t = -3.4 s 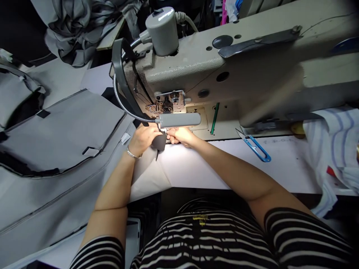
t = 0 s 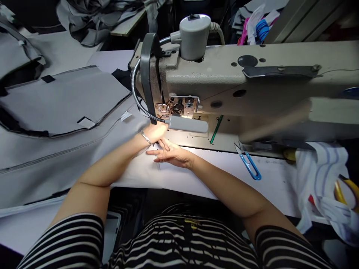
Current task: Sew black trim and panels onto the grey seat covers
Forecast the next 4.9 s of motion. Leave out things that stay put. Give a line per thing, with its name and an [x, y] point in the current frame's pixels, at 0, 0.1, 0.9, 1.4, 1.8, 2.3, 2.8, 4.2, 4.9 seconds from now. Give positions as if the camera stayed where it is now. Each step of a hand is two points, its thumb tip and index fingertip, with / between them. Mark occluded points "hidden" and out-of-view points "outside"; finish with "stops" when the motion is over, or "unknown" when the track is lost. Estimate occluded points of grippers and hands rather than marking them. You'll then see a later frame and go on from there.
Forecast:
grey seat cover with black panels: [70, 142] [69, 144] [63, 147] [68, 148] [68, 148] [68, 146] [70, 143] stops
right hand: [157, 158]/[151, 132] [157, 159]/[152, 132] [174, 130]/[172, 128] [177, 136]/[171, 131] [177, 136]/[172, 132] [176, 136]/[172, 131] [177, 136]/[171, 130] [174, 129]/[173, 128] [173, 136]/[173, 135]

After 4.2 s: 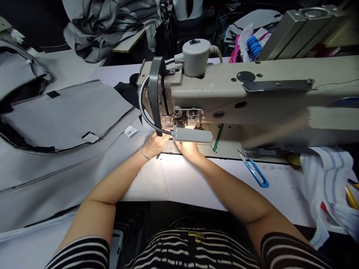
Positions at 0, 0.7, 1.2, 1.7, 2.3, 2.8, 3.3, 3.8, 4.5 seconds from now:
right hand: [176, 138]/[175, 137] [175, 145]/[174, 144] stops

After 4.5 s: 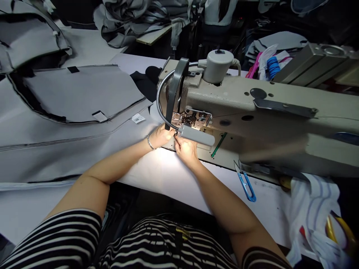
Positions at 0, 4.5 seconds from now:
grey seat cover with black panels: [81, 134] [38, 161]
left hand: [171, 130]/[173, 131] [149, 147]/[150, 148]
right hand: [177, 141]/[175, 138] [154, 140]/[158, 141]

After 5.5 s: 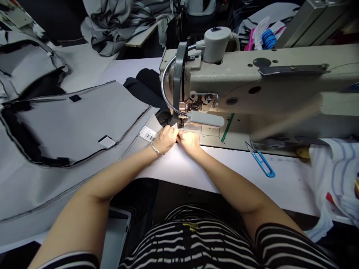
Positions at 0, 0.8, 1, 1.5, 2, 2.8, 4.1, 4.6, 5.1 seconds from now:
grey seat cover with black panels: [87, 157] [96, 156] [100, 156] [105, 158] [105, 159] [78, 161] hidden [64, 226] [72, 167]
left hand: [175, 134]/[175, 135] [178, 128]/[176, 131] [181, 128]/[180, 131] [181, 128]/[180, 131] [182, 128]/[181, 132] [160, 95]/[159, 102] unknown
right hand: [177, 135]/[178, 137] [181, 130]/[181, 133] [183, 129]/[183, 131] [184, 129]/[184, 133] [185, 129]/[184, 133] [187, 126]/[185, 126] unknown

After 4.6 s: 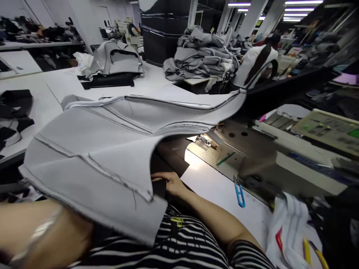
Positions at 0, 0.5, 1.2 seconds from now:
grey seat cover with black panels: [121, 142] [143, 119] [151, 118]
right hand: [155, 183]/[150, 177] [157, 188]/[160, 184] [189, 153]/[183, 152]

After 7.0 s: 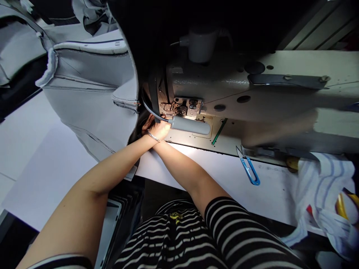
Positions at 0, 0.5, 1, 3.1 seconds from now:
grey seat cover with black panels: hidden hidden [103, 112] [95, 132]

